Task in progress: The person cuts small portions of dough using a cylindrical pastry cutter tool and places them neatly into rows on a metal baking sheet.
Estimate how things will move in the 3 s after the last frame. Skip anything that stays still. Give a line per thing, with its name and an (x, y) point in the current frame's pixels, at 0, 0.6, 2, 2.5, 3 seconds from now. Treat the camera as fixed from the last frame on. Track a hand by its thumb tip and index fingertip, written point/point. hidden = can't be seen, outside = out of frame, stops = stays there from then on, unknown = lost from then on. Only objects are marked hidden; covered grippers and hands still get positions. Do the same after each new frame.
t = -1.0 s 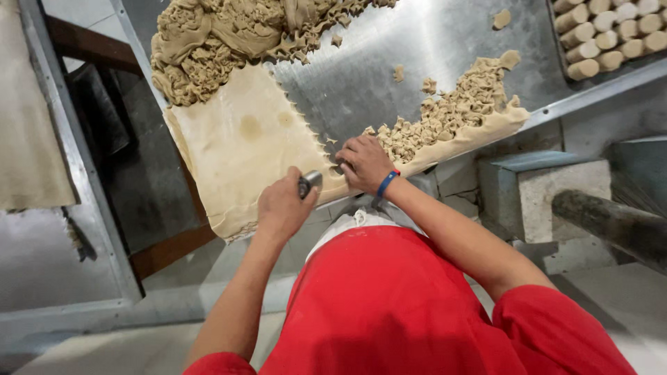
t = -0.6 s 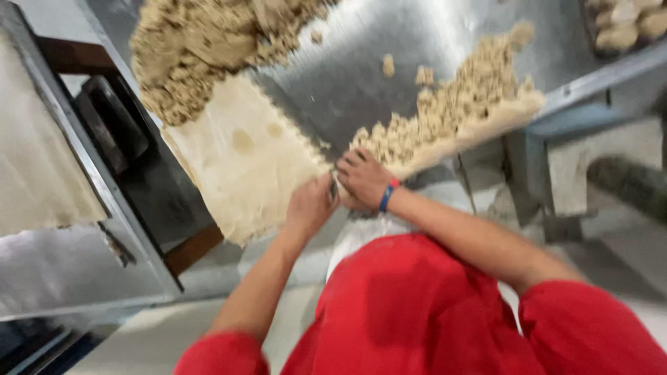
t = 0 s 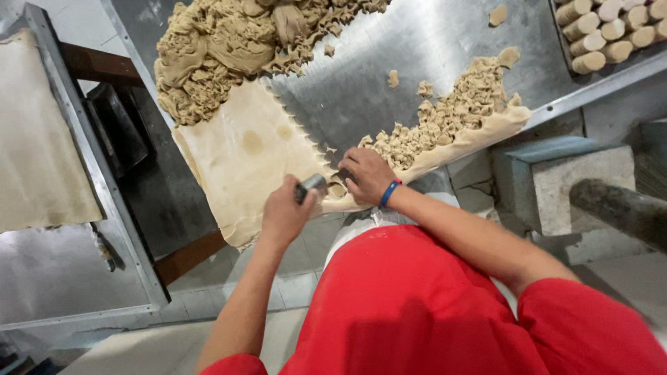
cylindrical metal pastry cutter: (310, 187) (337, 184) (348, 146) (397, 67) (395, 121)
left hand: (315, 192)/(300, 189) (336, 191)/(334, 181) (359, 152)/(341, 124) (411, 72)/(383, 40) (402, 119)/(375, 103)
right hand: (347, 181)/(342, 170) (344, 172)/(338, 164) (379, 140)/(361, 129) outside outside

